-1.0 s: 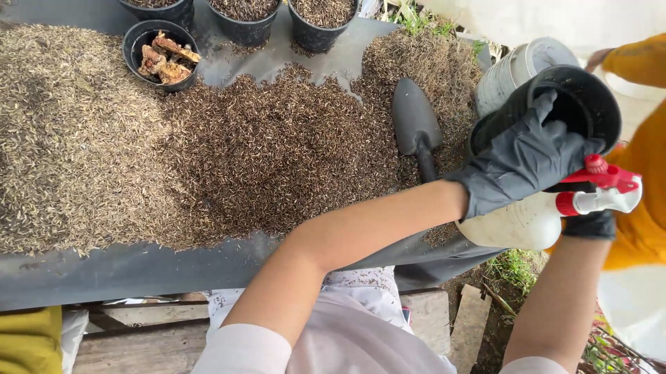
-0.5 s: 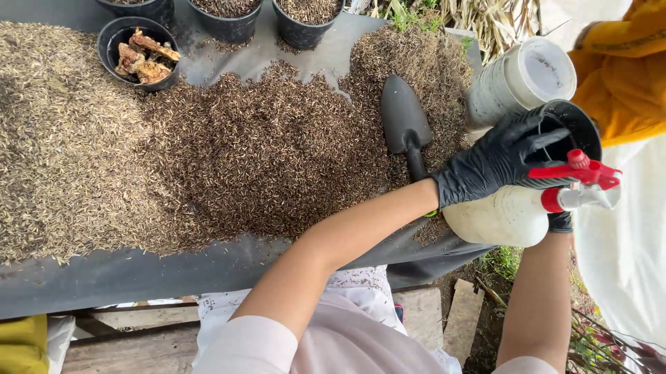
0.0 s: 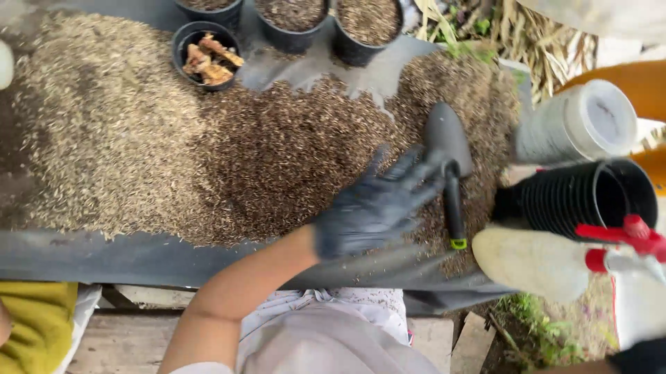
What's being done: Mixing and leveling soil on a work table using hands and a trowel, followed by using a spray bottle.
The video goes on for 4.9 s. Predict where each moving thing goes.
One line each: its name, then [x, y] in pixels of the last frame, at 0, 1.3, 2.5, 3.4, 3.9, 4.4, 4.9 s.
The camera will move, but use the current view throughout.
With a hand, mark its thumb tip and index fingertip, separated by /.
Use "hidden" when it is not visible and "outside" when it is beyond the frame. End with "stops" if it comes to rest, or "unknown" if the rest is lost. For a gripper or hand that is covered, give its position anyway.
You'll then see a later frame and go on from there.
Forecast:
dark garden trowel with green-tipped handle: [448, 161] [448, 161] [448, 161] [448, 161] [448, 161] [448, 153] [451, 147]
pile of dark soil and husk mix: [297, 161] [313, 162] [321, 159] [323, 169] stops
left hand: [421, 220]/[449, 174] [275, 81]/[300, 60] [293, 111]/[284, 77] [291, 119]/[281, 84] [285, 127]/[273, 91] [282, 151]/[259, 114] [276, 149]/[258, 117]
right hand: [577, 282]/[624, 231] [350, 84]/[332, 75] [353, 94]/[357, 88] [355, 87]/[347, 73] [444, 167]/[451, 153] [451, 211]/[470, 164] [444, 194]/[466, 156]

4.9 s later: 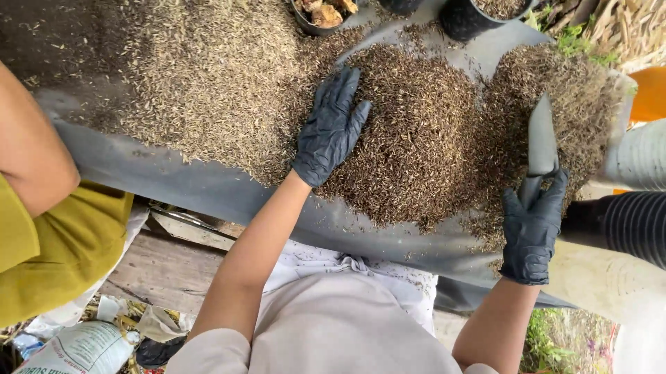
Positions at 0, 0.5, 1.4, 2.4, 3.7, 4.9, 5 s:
dark garden trowel with green-tipped handle: [541, 151] [522, 127] [482, 135] [475, 71] [445, 90] [485, 144] [481, 144]
left hand: [367, 108]/[356, 72] [371, 82]/[374, 57] [375, 79]/[379, 56] [375, 98]/[371, 68] [370, 102]/[363, 71] [370, 108]/[368, 75] [371, 108]/[369, 76]
right hand: [520, 197]/[560, 162] [510, 169]/[513, 158] [473, 184]/[481, 162] [489, 108]/[486, 96] [491, 105]/[481, 95] [485, 189]/[497, 166] [482, 188]/[494, 167]

